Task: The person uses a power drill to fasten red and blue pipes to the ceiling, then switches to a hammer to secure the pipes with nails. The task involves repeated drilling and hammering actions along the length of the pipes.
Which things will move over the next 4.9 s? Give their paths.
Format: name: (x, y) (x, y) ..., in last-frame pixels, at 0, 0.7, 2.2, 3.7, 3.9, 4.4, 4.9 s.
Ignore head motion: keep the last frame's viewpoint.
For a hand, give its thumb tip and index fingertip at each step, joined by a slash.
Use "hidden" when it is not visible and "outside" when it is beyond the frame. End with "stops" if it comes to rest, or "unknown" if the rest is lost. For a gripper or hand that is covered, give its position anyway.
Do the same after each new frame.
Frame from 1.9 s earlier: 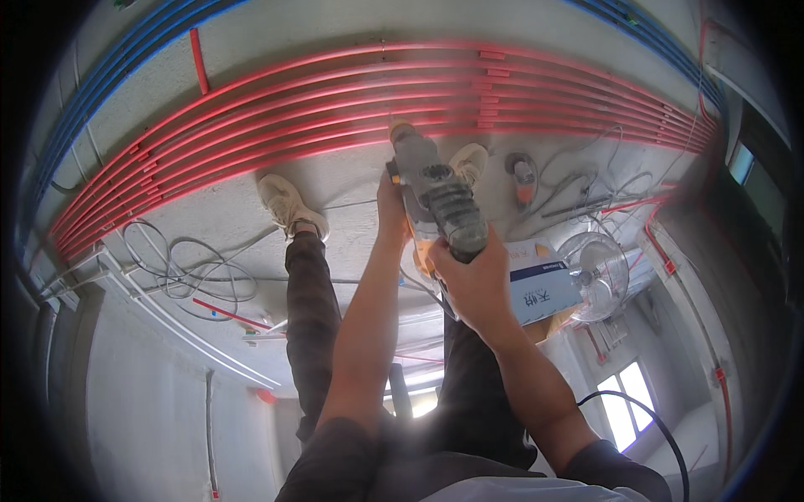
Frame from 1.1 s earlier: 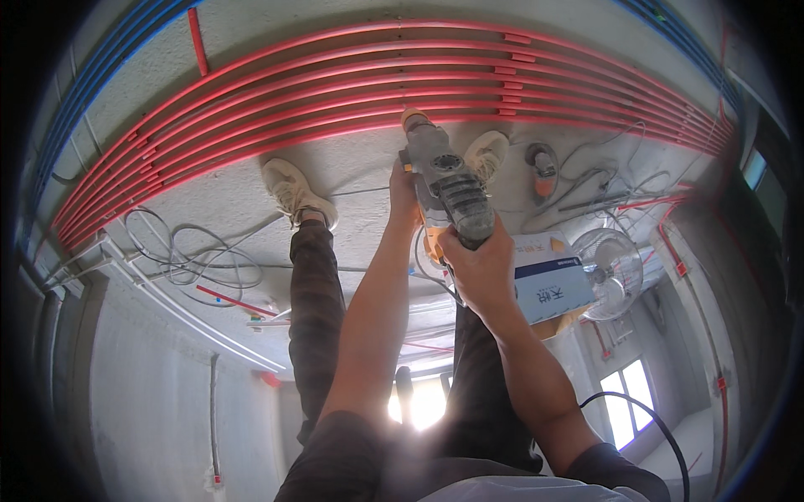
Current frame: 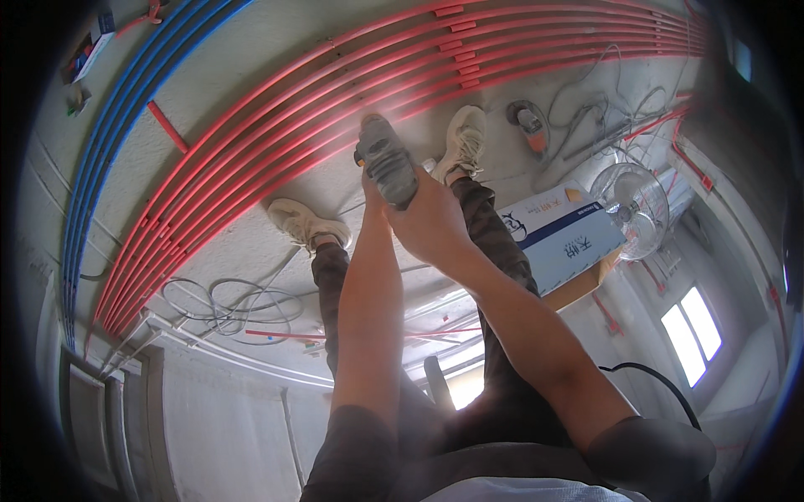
grey and orange corded hammer drill: (386, 161) (389, 148) (426, 193) (403, 181) (403, 178) (402, 168) (411, 166)
left hand: (376, 154)/(387, 148) (377, 146)/(386, 139) (398, 180)/(406, 169) (385, 172)/(396, 165) (387, 167)/(396, 166) (389, 161)/(397, 154) (389, 158)/(394, 149)
right hand: (386, 205)/(406, 185) (390, 186)/(407, 167) (436, 248)/(446, 226) (404, 225)/(419, 206) (404, 224)/(416, 202) (402, 212)/(413, 193) (408, 208)/(416, 200)

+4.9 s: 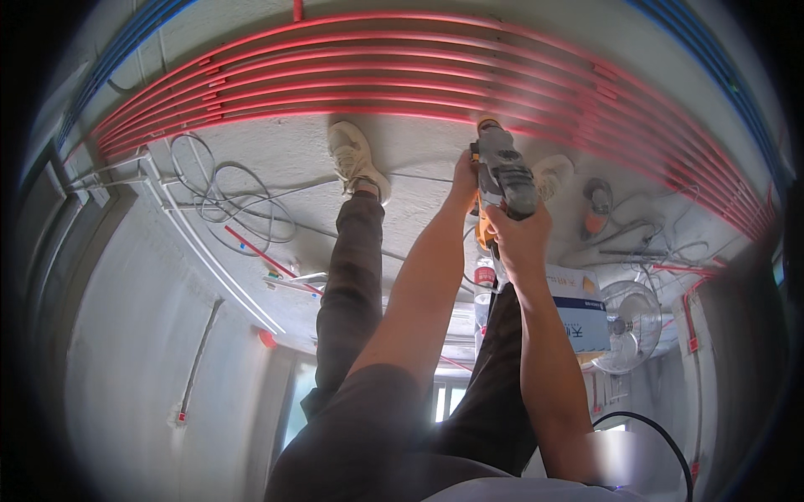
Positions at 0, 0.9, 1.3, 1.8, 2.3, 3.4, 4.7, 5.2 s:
grey and orange corded hammer drill: (502, 173) (374, 266) (206, 259) (170, 206) (140, 201) (182, 137) (185, 111) (187, 102)
left hand: (478, 154)/(487, 150) (377, 218)/(388, 217) (216, 227)/(227, 213) (182, 176)/(191, 170) (137, 181)/(148, 172) (203, 120)/(211, 105) (213, 89)/(226, 84) (217, 85)/(227, 85)
right hand: (491, 207)/(501, 206) (328, 342)/(337, 338) (180, 309)/(189, 294) (135, 248)/(147, 235) (109, 241)/(123, 226) (141, 184)/(149, 177) (136, 143)/(145, 125) (138, 132)/(145, 121)

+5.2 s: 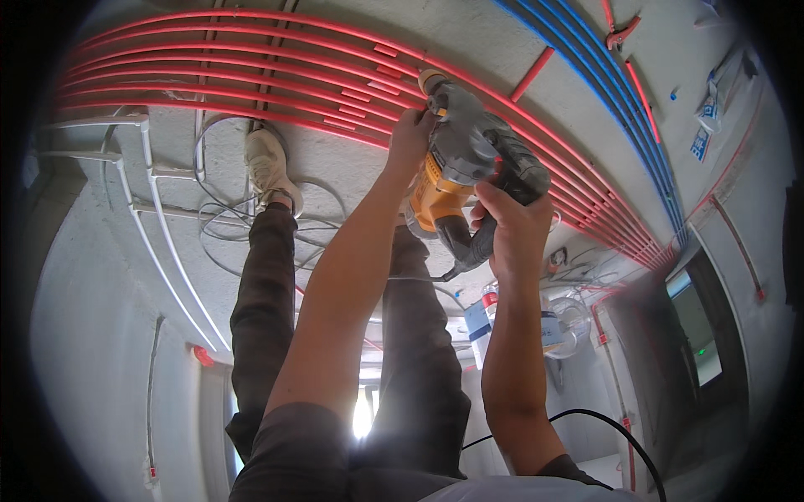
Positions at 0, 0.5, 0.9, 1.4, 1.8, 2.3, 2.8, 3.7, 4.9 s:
grey and orange corded hammer drill: (467, 148) (464, 138) (455, 136) (446, 125) (447, 122) (447, 120) (480, 158) (457, 162) (421, 136)
left hand: (432, 115)/(432, 118) (428, 110)/(427, 113) (421, 111)/(425, 111) (417, 110)/(424, 100) (418, 104)/(423, 96) (416, 102)/(421, 94) (434, 116)/(439, 124) (422, 128)/(426, 131) (392, 111)/(418, 116)
right hand: (485, 185)/(495, 173) (479, 170)/(491, 158) (465, 168)/(477, 166) (455, 150)/(465, 145) (452, 142)/(464, 141) (451, 142)/(463, 139) (499, 208)/(509, 190) (466, 204)/(474, 188) (427, 177)/(447, 161)

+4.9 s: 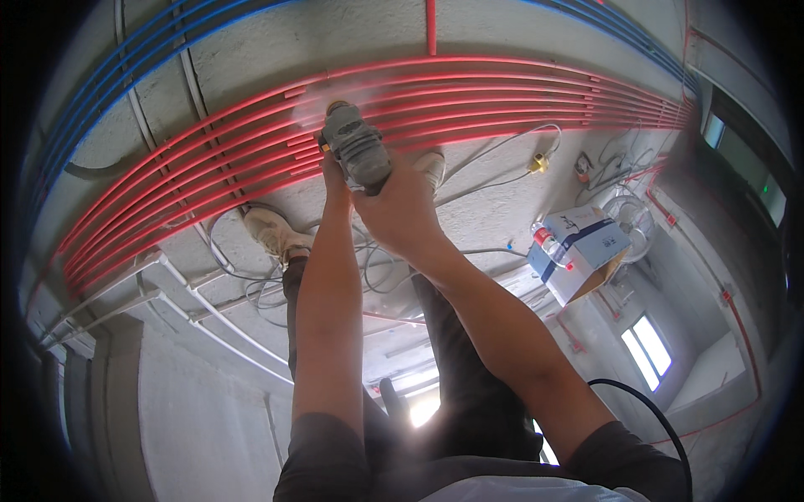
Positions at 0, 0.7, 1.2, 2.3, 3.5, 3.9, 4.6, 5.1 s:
grey and orange corded hammer drill: (356, 147) (357, 139) (363, 135) (390, 194) (384, 171) (374, 169) (355, 163) (362, 155)
left hand: (331, 136)/(355, 126) (334, 135)/(351, 125) (347, 134)/(349, 124) (365, 176)/(373, 162) (364, 165)/(360, 147) (343, 159)/(358, 152) (337, 152)/(353, 142) (332, 149)/(352, 138)
right hand: (358, 187)/(371, 161) (354, 180)/(364, 156) (354, 172)/(362, 152) (401, 261)/(411, 246) (383, 216)/(394, 205) (380, 218)/(388, 200) (359, 206)/(369, 184) (358, 196)/(369, 187)

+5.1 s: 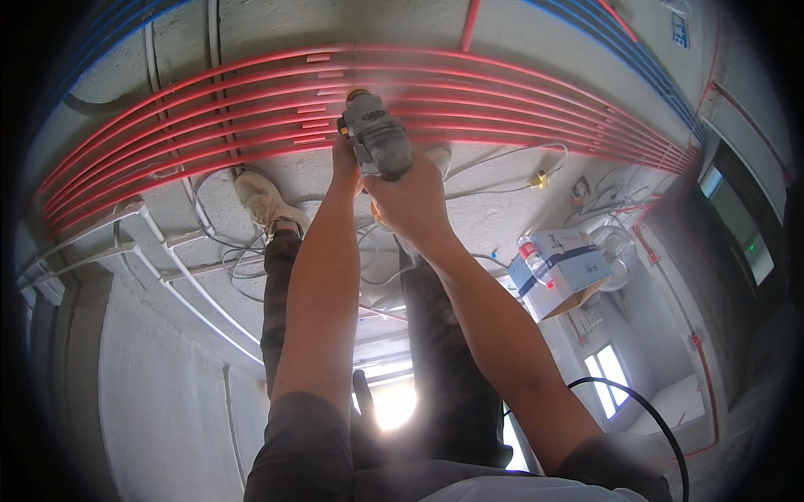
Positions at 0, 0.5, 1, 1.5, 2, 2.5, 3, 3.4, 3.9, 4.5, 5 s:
grey and orange corded hammer drill: (377, 136) (378, 135) (397, 194) (388, 193) (393, 179) (389, 168) (367, 167) (371, 158) (376, 149) (375, 149) (383, 218)
left hand: (344, 124)/(366, 117) (359, 124)/(366, 116) (368, 169)/(373, 155) (360, 169)/(366, 159) (367, 168)/(368, 151) (355, 149)/(368, 144) (351, 151)/(367, 147) (347, 140)/(363, 136) (348, 137)/(364, 131) (345, 137)/(361, 132) (353, 187)/(374, 183)
right hand: (372, 176)/(384, 169) (372, 174)/(380, 170) (398, 268)/(413, 243) (389, 249)/(400, 238) (388, 232)/(398, 217) (389, 215)/(400, 197) (369, 214)/(382, 193) (367, 202)/(382, 190) (369, 192)/(381, 185) (368, 189)/(381, 182) (386, 287)/(400, 261)

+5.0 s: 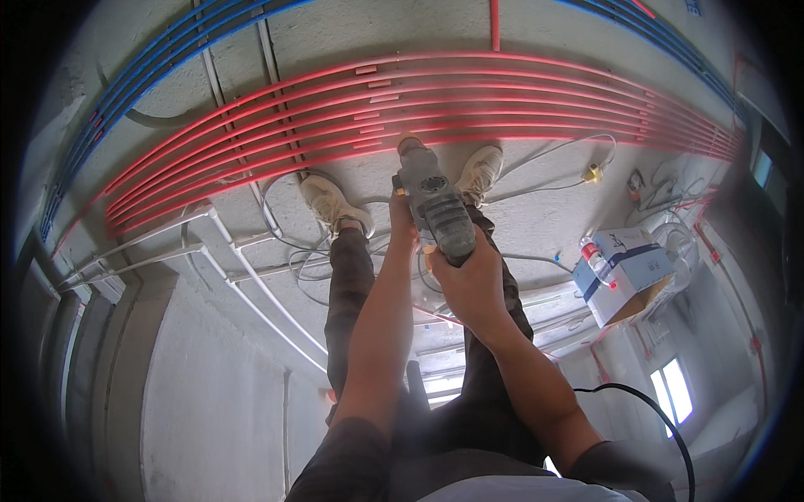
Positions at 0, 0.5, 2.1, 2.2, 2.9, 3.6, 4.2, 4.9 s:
grey and orange corded hammer drill: (433, 201) (434, 194) (418, 170) (420, 170) (429, 156) (424, 159) (436, 182) (430, 206)
left hand: (408, 180)/(427, 176) (417, 188)/(421, 176) (405, 166)/(416, 161) (407, 165)/(417, 159) unknown
right hand: (434, 254)/(447, 231) (431, 241)/(446, 224) (415, 206)/(431, 192) (416, 204)/(431, 189) (418, 185)/(434, 176) (414, 193)/(429, 183) (436, 221)/(451, 207) (434, 250)/(446, 238)

